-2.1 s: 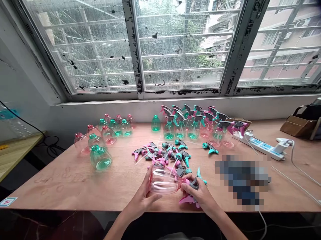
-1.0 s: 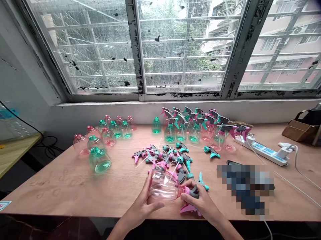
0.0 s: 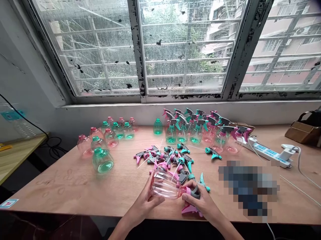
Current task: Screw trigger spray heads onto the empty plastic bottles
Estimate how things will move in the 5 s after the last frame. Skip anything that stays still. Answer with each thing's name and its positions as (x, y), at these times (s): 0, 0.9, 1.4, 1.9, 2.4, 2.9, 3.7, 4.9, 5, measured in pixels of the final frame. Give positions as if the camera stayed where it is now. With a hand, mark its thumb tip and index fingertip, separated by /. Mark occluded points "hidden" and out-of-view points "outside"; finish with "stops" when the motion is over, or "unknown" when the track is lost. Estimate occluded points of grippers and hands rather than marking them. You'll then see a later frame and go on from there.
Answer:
left hand: (164, 196)/(157, 168) (164, 203)/(153, 168) (164, 202)/(155, 168) (164, 200)/(156, 168) stops

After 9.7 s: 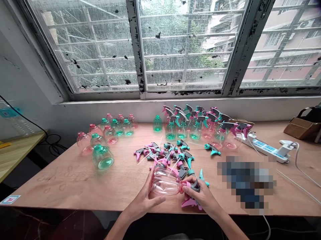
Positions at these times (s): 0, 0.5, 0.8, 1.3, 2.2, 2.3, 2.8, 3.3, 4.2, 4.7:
pink translucent bottle: (166, 182) (166, 183) (167, 183) (167, 182) (167, 182) (167, 182) (167, 182) (167, 181) (168, 200) (168, 197)
pink and grey trigger spray head: (193, 191) (194, 191) (194, 190) (193, 191) (193, 190) (193, 191) (193, 191) (193, 190) (199, 200) (199, 216)
left hand: (164, 195)/(155, 164) (164, 196)/(154, 165) (164, 198)/(154, 165) (164, 197)/(154, 164) (165, 195)/(155, 164) (164, 196)/(154, 164) (165, 198)/(154, 164) (164, 196)/(154, 164) (167, 216)/(149, 170) (151, 197)/(156, 178)
right hand: (183, 187)/(184, 187) (182, 188)/(184, 187) (183, 185)/(185, 187) (182, 186)/(185, 186) (183, 184)/(185, 186) (183, 184)/(185, 186) (183, 186)/(185, 187) (183, 186)/(185, 186) (190, 195)/(189, 193) (184, 191)/(184, 209)

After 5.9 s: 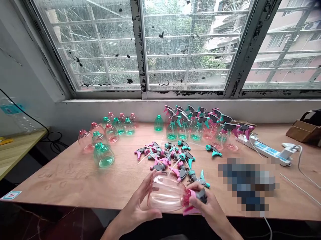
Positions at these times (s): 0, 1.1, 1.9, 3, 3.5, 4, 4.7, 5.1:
pink translucent bottle: (167, 193) (176, 191) hidden (206, 140) stops
pink and grey trigger spray head: (198, 200) (209, 199) hidden (209, 124) (213, 127) stops
pink translucent bottle: (85, 141) (85, 141) (85, 141) (71, 140) (67, 140) (78, 152) (143, 162) (138, 161)
pink and grey trigger spray head: (182, 173) (182, 173) (182, 173) (182, 173) (182, 173) (182, 173) (174, 174) (184, 185)
left hand: (159, 212)/(157, 172) (177, 205)/(162, 167) (195, 148)/(196, 143) (79, 126)/(76, 123) (75, 128)/(67, 125) (106, 168)/(96, 136) (153, 182)/(143, 139) (149, 175)/(136, 136)
right hand: (186, 199)/(186, 195) (198, 198)/(197, 190) unknown

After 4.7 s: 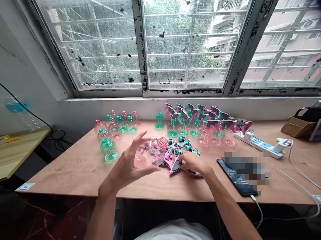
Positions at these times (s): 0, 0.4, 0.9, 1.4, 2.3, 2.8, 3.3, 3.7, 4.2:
pink translucent bottle: (149, 153) (145, 152) (152, 152) (164, 156) (189, 174) (195, 162) (237, 138) (206, 150) (185, 164)
pink and grey trigger spray head: (175, 166) (185, 171) (198, 238) (200, 228) (235, 141) (223, 167) (281, 166) (241, 165) (216, 172)
left hand: (158, 169)/(148, 132) (155, 163)/(143, 129) (161, 166)/(152, 134) (170, 171)/(167, 147) (196, 194)/(196, 163) (204, 178)/(206, 152) (201, 147)/(199, 140) (194, 154)/(193, 148) (165, 164)/(166, 153)
right hand: (178, 165)/(180, 163) (183, 150)/(182, 155) (195, 223)/(194, 221) outside/(200, 237) (224, 153)/(225, 148) (213, 167)/(210, 157) (250, 153)/(253, 152) (224, 156)/(223, 155) (201, 167)/(200, 169)

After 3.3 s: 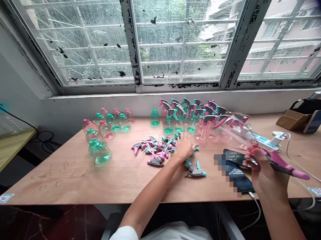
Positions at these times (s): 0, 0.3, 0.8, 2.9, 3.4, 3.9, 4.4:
pink translucent bottle: (236, 135) (203, 148) (181, 164) (177, 171) (176, 171) (175, 173) (173, 182)
pink and grey trigger spray head: (283, 165) (240, 164) (214, 172) (209, 173) (209, 173) (211, 178) (209, 181)
left hand: (197, 144)/(195, 137) (191, 152)/(189, 146) (159, 166)/(161, 153) unknown
right hand: (250, 152)/(253, 150) (223, 155)/(221, 153) (198, 167)/(197, 169) (193, 171)/(194, 175) (194, 171)/(194, 175) (193, 176)/(194, 176) (190, 178)/(191, 177)

